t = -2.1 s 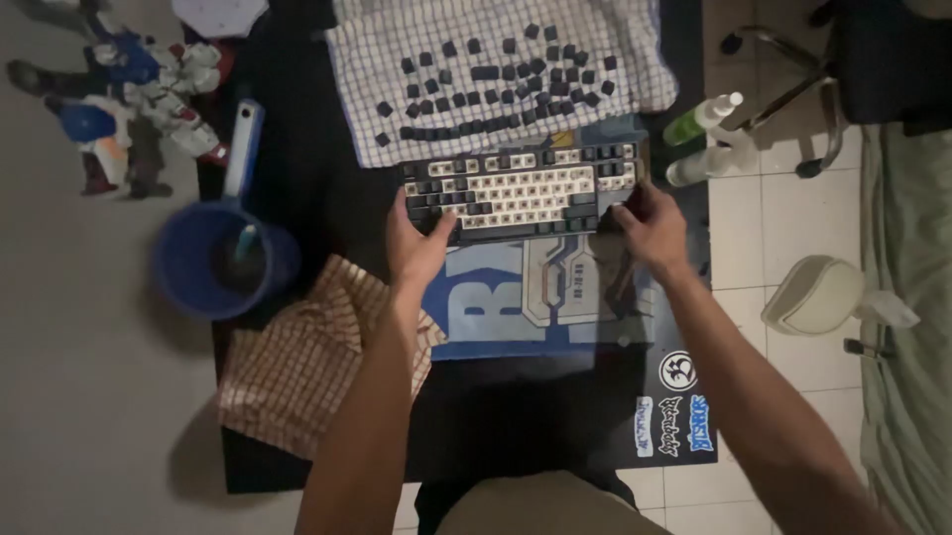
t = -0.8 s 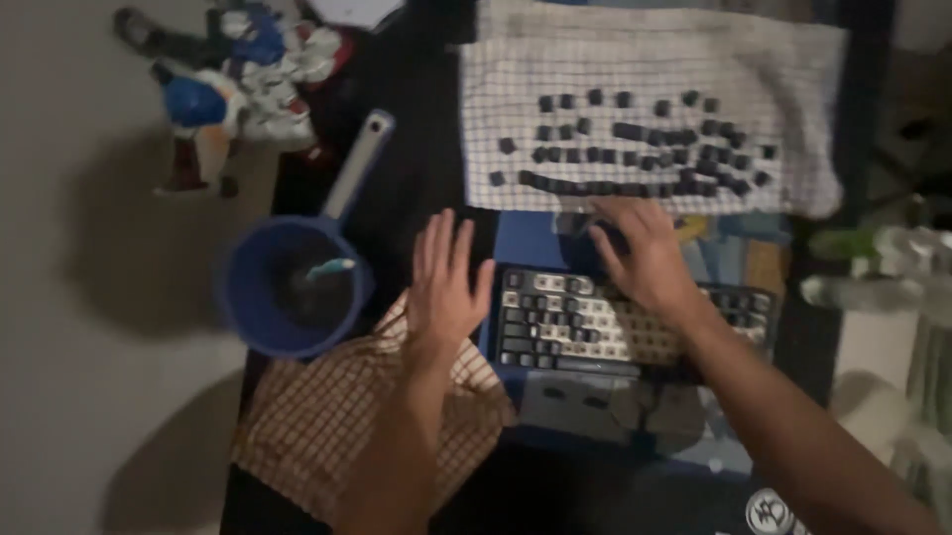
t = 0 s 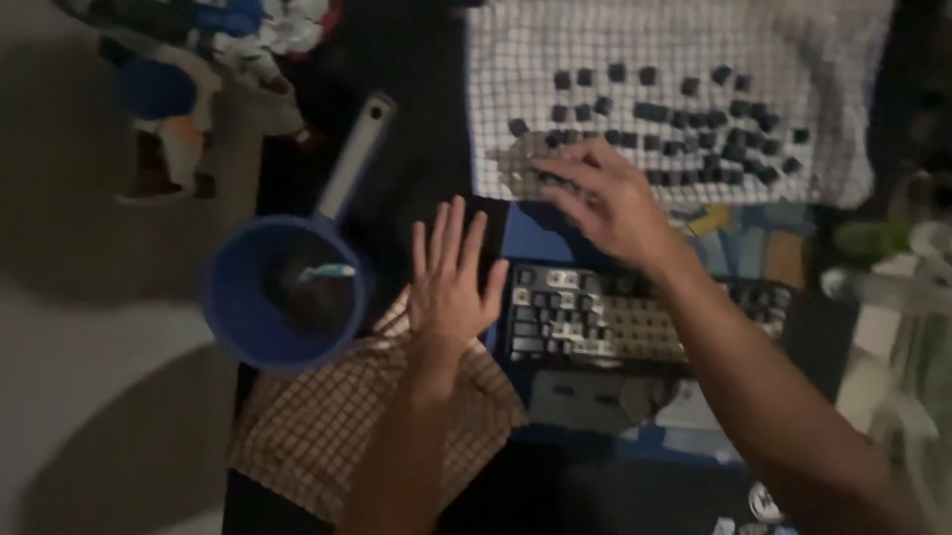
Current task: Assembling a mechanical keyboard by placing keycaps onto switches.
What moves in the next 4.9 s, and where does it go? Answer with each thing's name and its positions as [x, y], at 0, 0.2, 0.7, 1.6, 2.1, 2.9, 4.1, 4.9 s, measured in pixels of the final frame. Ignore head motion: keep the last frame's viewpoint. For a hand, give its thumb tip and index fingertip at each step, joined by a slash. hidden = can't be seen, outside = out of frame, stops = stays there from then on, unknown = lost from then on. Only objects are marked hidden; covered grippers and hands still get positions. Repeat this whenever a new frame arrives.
black keycap: [531, 174] [609, 240] [692, 323] [641, 344] [645, 339] [631, 335] [631, 329] hidden
left hand: [502, 259]/[479, 210] [510, 267]/[485, 220] [523, 309]/[518, 270] [544, 372]/[526, 301] [544, 373]/[521, 298] [544, 372]/[518, 297] [543, 369]/[519, 294] [502, 306]/[461, 245]
right hand: [549, 196]/[540, 165] [623, 264]/[639, 238] [706, 351]/[718, 327] [647, 372]/[662, 343] [662, 370]/[661, 341] [640, 359]/[645, 341] [646, 346]/[643, 331] [603, 216]/[604, 197]

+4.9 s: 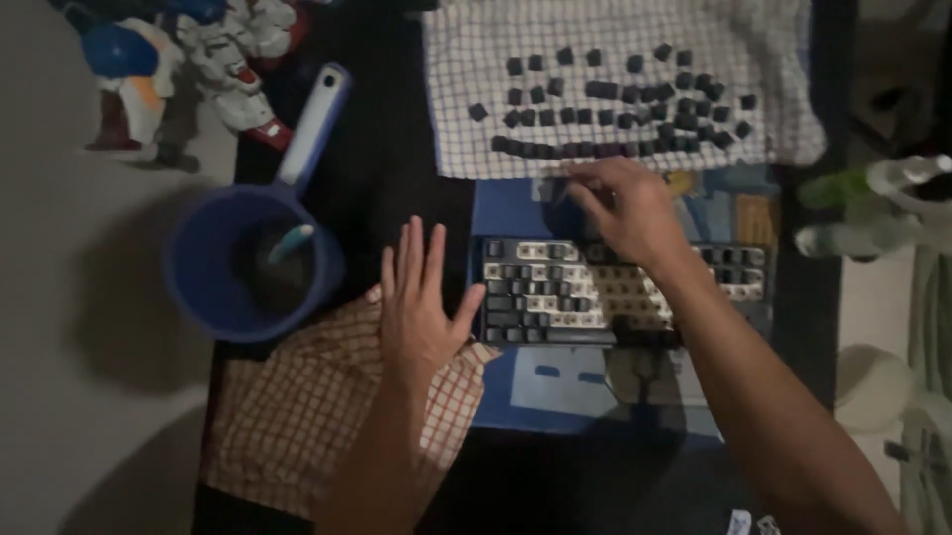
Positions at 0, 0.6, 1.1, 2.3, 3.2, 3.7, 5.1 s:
black keycap: [478, 111] [476, 118] [493, 164] [549, 261] [502, 274] [499, 273] [506, 284]
black keycap: [500, 144] [500, 144] [500, 144] [500, 144] [500, 144] [500, 144] [581, 236]
right hand: [574, 191]/[574, 173] [481, 132]/[475, 105] [493, 183]/[507, 152] [554, 277]/[557, 253] [505, 289]/[507, 270] [505, 282]/[511, 271] [575, 262]/[586, 227]

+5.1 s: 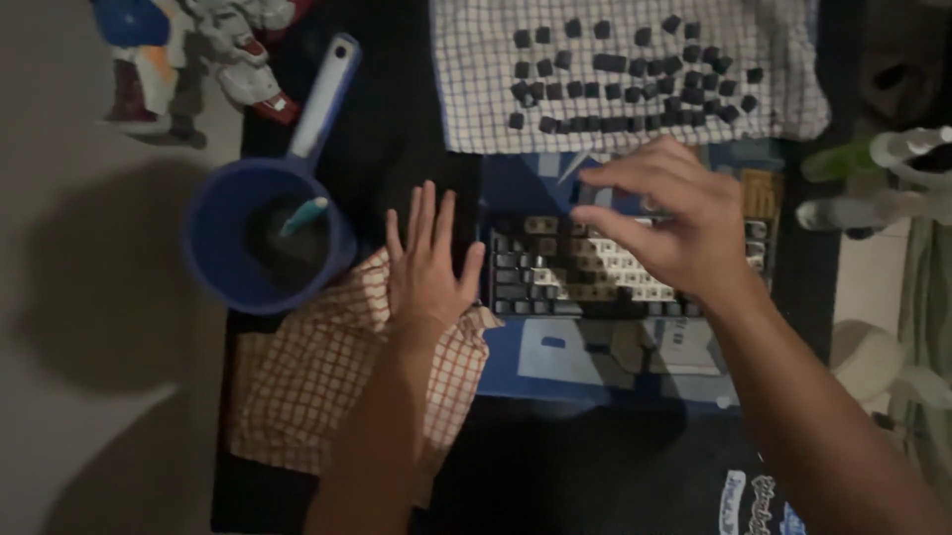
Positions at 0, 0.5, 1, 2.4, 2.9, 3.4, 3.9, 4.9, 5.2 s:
black keycap: [585, 195] [633, 245] [621, 300] [581, 302] [603, 296] [589, 299] [588, 305] [590, 301] [587, 295]
right hand: [580, 217]/[591, 179] [630, 262]/[639, 236] [624, 311]/[632, 290] [584, 318]/[588, 298] [605, 312]/[614, 291] [596, 312]/[597, 302] [598, 323]/[594, 308] [595, 317]/[601, 298] [592, 311]/[601, 292]

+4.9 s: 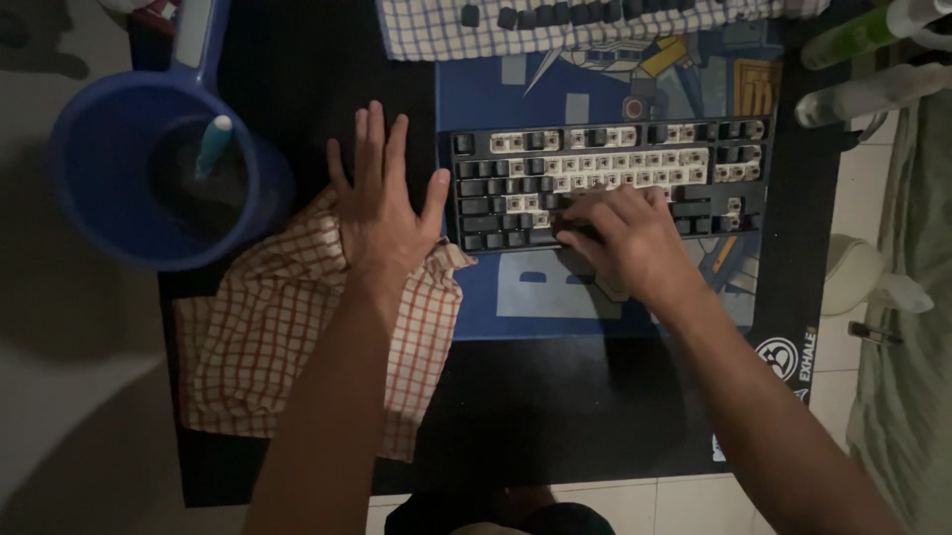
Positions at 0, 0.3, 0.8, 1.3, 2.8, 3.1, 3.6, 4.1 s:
black keycap: [470, 15] [470, 15] [470, 15] [470, 15] [472, 28] [534, 76] [698, 60] [737, 142]
left hand: [440, 173]/[400, 117] [441, 172]/[396, 116] [441, 171]/[396, 116] [439, 167]/[397, 112] [423, 150]/[362, 86] [428, 146]/[369, 85] [437, 144]/[383, 81] [443, 144]/[393, 86]
right hand: [567, 239]/[573, 217] [564, 232]/[572, 210] [563, 227]/[561, 216] [570, 239]/[564, 221] [474, 52]/[487, 11] [533, 108]/[553, 60] [693, 80]/[719, 41] [739, 159]/[749, 127]

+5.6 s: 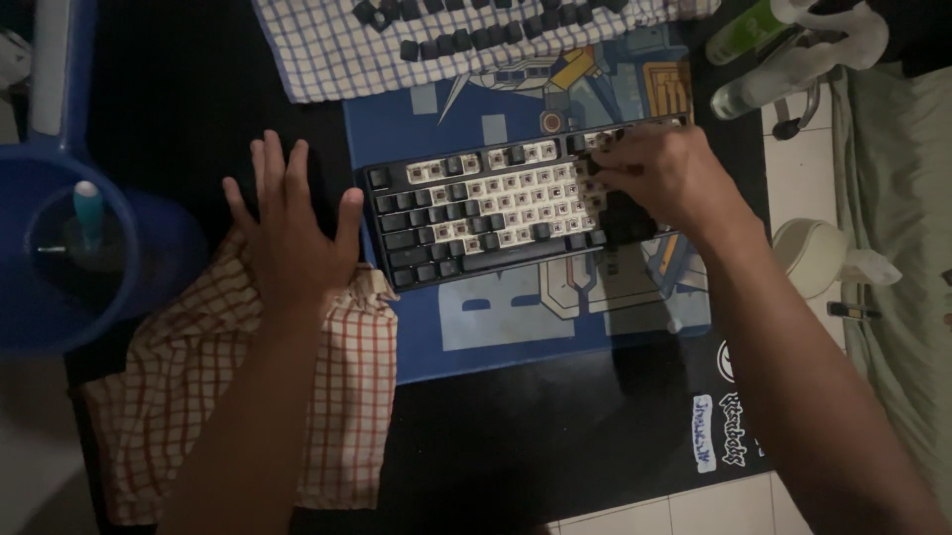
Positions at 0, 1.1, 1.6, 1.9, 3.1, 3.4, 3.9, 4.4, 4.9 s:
black keycap: [589, 166] [599, 162] [606, 171] [599, 169] [652, 157] hidden hidden hidden hidden
black keycap: [409, 51] [409, 51] [409, 51] [409, 51] [409, 51] [409, 51] [409, 51] [411, 62] [460, 102]
left hand: [356, 197]/[299, 145] [358, 198]/[303, 149] [359, 198]/[304, 148] [357, 198]/[303, 148] [355, 193]/[302, 142] [355, 187]/[293, 133] [342, 189]/[270, 135] [327, 198]/[255, 144] [332, 195]/[265, 142]
right hand: [605, 172]/[599, 150] [615, 175]/[617, 144] [630, 179]/[624, 153] [612, 178]/[607, 151] [669, 168]/[670, 145] [641, 158]/[642, 130] [492, 79]/[479, 52] [396, 72]/[390, 42] [444, 117]/[438, 74]

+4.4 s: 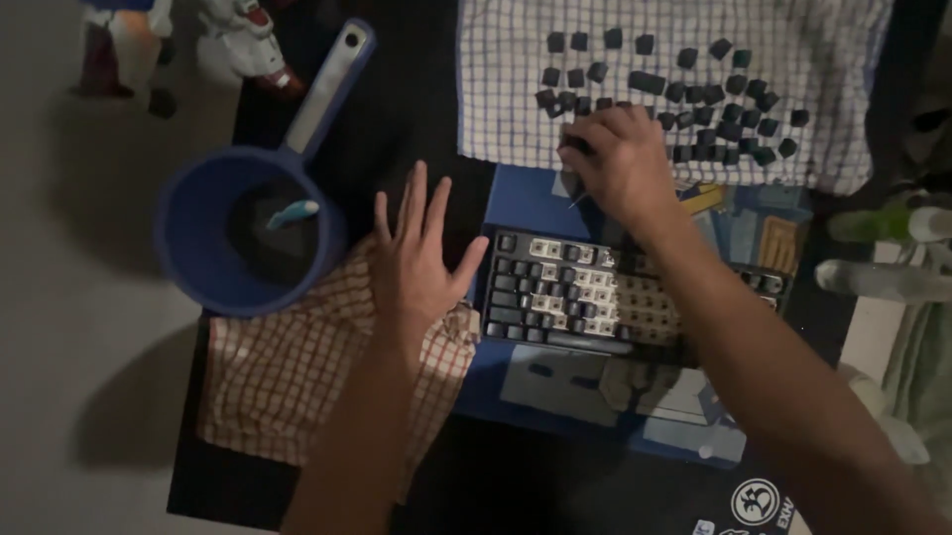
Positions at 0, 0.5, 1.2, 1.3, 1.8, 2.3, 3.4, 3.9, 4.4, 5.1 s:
black keycap: [571, 143] [620, 200] [640, 249] [658, 240] [757, 292] [736, 297] [675, 282] [677, 281] [674, 279] hidden
left hand: [481, 238]/[443, 179] [485, 236]/[449, 178] [488, 233]/[455, 177] [489, 233]/[456, 177] [494, 235]/[467, 183] [487, 236]/[459, 185] [489, 237]/[464, 184] [491, 239]/[462, 185] [494, 235]/[462, 185] [490, 231]/[460, 178]
right hand: [567, 154]/[573, 131] [622, 219]/[633, 188] [643, 267]/[664, 240] [661, 255]/[685, 228] [778, 310]/[793, 294] [763, 316]/[775, 299] [697, 296]/[709, 281] [691, 296]/[703, 280] [686, 297]/[694, 277] [756, 240]/[755, 228]

